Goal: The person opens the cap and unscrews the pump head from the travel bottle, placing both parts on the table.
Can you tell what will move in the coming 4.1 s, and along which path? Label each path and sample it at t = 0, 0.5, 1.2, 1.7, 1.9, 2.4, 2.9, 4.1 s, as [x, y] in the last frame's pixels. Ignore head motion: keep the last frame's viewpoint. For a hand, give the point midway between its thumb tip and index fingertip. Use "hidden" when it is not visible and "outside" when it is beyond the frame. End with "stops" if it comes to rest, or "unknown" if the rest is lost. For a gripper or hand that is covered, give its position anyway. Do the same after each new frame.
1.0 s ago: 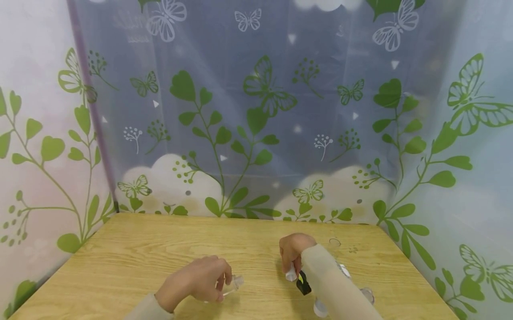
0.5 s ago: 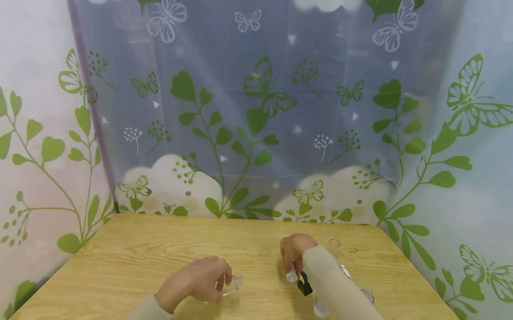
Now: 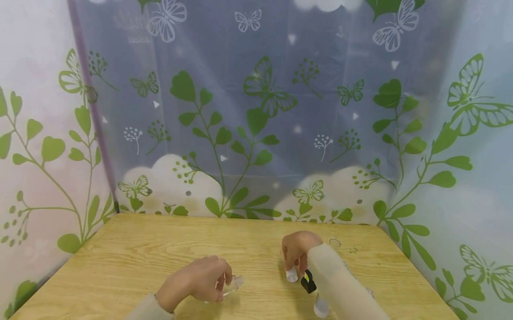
clear travel bottle body: [231, 286] [233, 286] [242, 283] [263, 278] [271, 276] [285, 282] [292, 287] [296, 293]
left hand: [229, 286] [230, 287] [240, 283] [264, 279] [272, 277] [288, 282] [295, 286] [297, 291]
right hand: [286, 260] [288, 253] [291, 254] [298, 251] [301, 250] [306, 249] [310, 248] [310, 248]

